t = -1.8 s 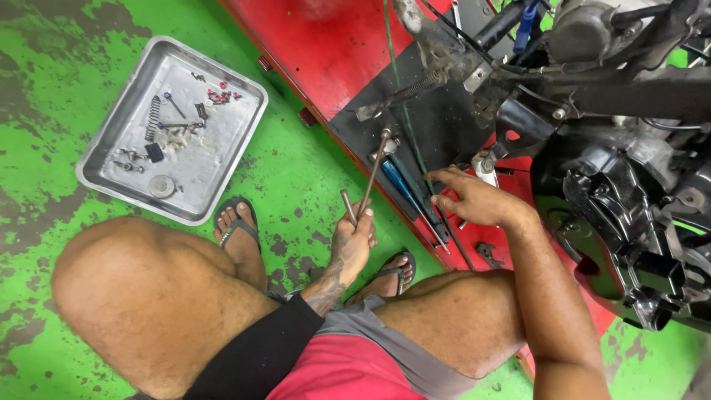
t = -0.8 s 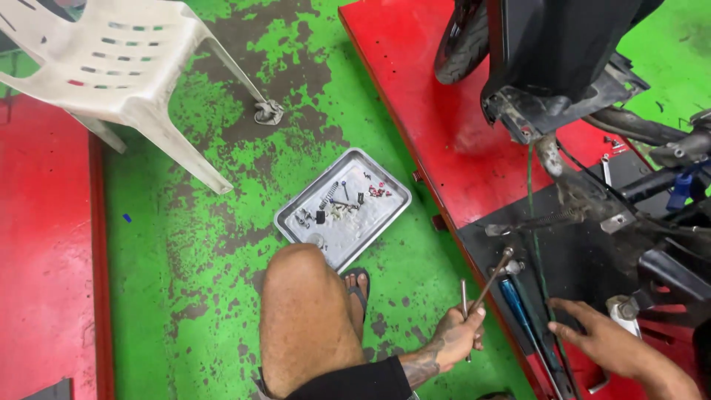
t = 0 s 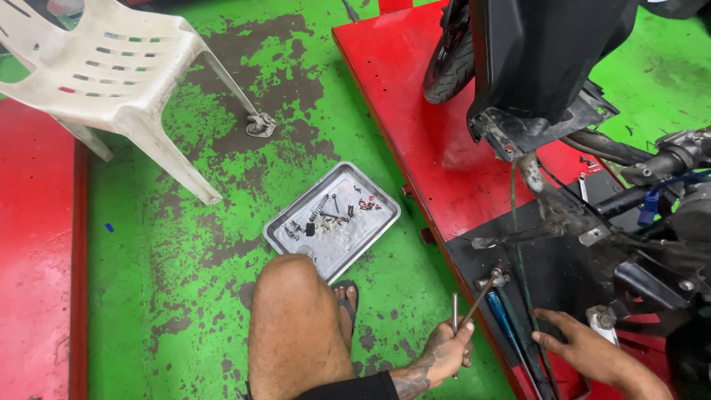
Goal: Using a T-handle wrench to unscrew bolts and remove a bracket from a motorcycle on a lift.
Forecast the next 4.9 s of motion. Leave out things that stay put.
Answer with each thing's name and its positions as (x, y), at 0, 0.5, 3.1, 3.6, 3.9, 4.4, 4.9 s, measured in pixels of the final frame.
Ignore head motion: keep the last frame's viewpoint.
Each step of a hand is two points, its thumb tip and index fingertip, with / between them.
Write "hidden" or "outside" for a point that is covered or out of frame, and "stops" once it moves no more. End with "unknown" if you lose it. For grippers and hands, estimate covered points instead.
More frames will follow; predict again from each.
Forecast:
metal T-handle socket wrench: (477, 303) (473, 301) hidden hidden hidden (496, 315) (538, 298)

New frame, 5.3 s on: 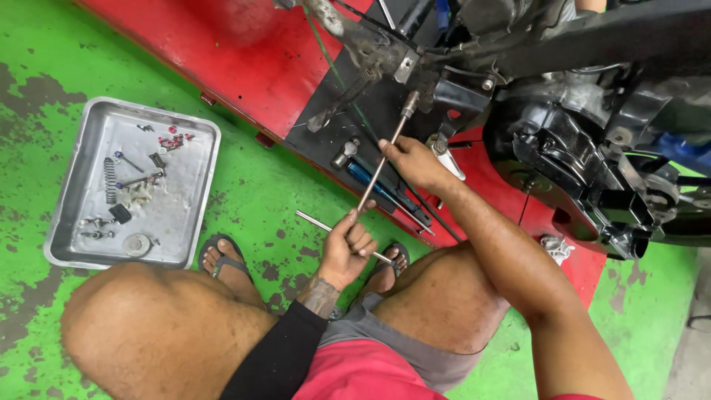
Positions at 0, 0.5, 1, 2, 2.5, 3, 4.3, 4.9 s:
metal T-handle socket wrench: (383, 160) (378, 157) (371, 162) (370, 161) (376, 162) (374, 162) (346, 155) (357, 155)
left hand: (355, 211)/(372, 201) (353, 212)/(358, 194) (315, 218)/(339, 213) (340, 224)/(315, 188) (356, 214)/(357, 193) (358, 218)/(357, 192) (358, 208)/(358, 186) (350, 230)/(356, 186)
right hand: (377, 141)/(380, 147) (379, 140)/(379, 145) (379, 136)/(379, 148) (384, 129)/(383, 142) (385, 128)/(384, 143) (384, 129)/(383, 144) (292, 216)/(285, 186) (344, 245)/(352, 259)

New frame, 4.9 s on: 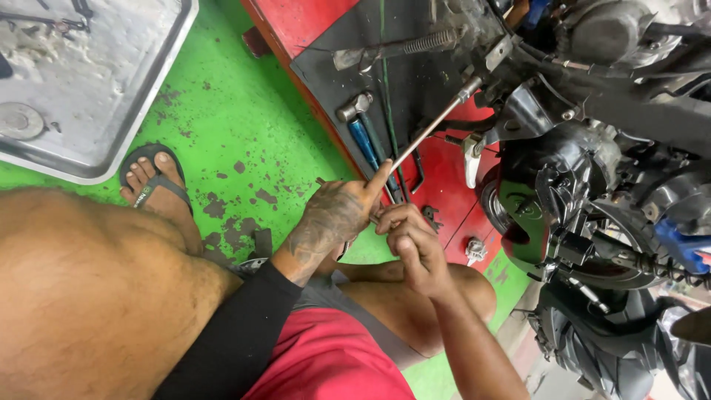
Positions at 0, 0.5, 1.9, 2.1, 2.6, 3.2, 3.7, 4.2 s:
metal T-handle socket wrench: (424, 136) (422, 147) (418, 136) (418, 139) (435, 147) (426, 143) (434, 153) (388, 145)
left hand: (367, 207)/(390, 161) (326, 172)/(343, 180) (332, 160)/(384, 169) (446, 292)/(459, 263) (377, 184)/(382, 179) (295, 118)/(333, 150) (443, 269)/(418, 255) (301, 116)/(305, 110)
right hand: (401, 240)/(391, 252) (391, 240)/(392, 230) (331, 192)/(346, 180) (332, 164)/(305, 169) (348, 169)/(354, 142) (353, 230)/(371, 214) (348, 175)/(325, 164) (315, 176)/(326, 141)

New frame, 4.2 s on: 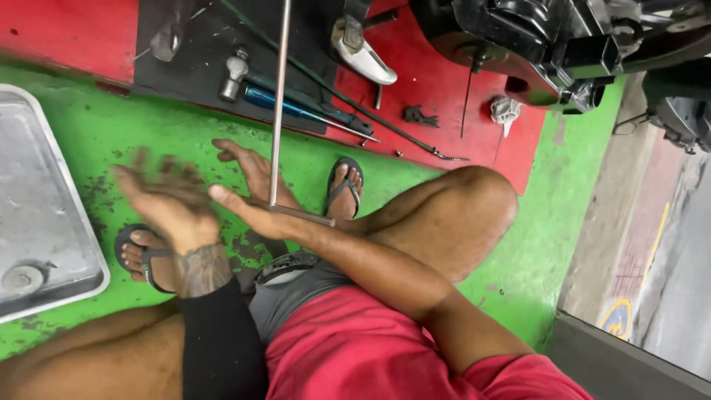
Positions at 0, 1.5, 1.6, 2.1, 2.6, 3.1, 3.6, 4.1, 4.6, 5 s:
metal T-handle socket wrench: (279, 100) (278, 78) (296, 83) (295, 79) (280, 78) (292, 74) (272, 78) (255, 97) (317, 81) (291, 85)
left hand: (124, 166)/(149, 144) (237, 166)/(250, 159) (104, 157)/(135, 134) (119, 177)/(173, 141) (408, 210)/(373, 188) (123, 157)/(185, 118) (142, 172)/(182, 121) (116, 199)/(131, 162) (223, 181)/(271, 155) (174, 184)/(239, 140)
right hand: (218, 191)/(218, 143) (203, 172)/(205, 128) (207, 183)/(221, 124) (308, 204)/(314, 150) (202, 166)/(168, 142) (272, 201)/(274, 138) (238, 190)/(248, 134) (165, 194)/(197, 94) (293, 145)/(285, 128) (296, 99)/(289, 86)

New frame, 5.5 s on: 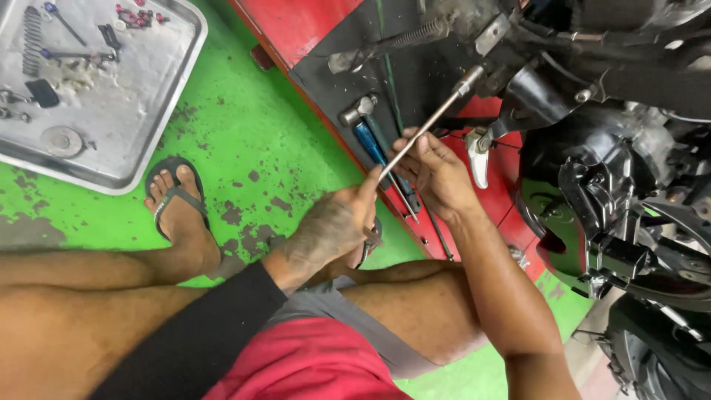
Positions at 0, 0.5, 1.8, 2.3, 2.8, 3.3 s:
left hand: (366, 201)/(383, 172) (316, 185)/(334, 186) (329, 202)/(315, 173) (323, 191)/(325, 182) (317, 201)/(331, 203) (369, 218)/(382, 178)
right hand: (422, 136)/(407, 132) (426, 128)/(412, 129) (430, 121)/(416, 115) (434, 123)/(420, 116) (435, 121)/(421, 115) (440, 127)/(428, 120)

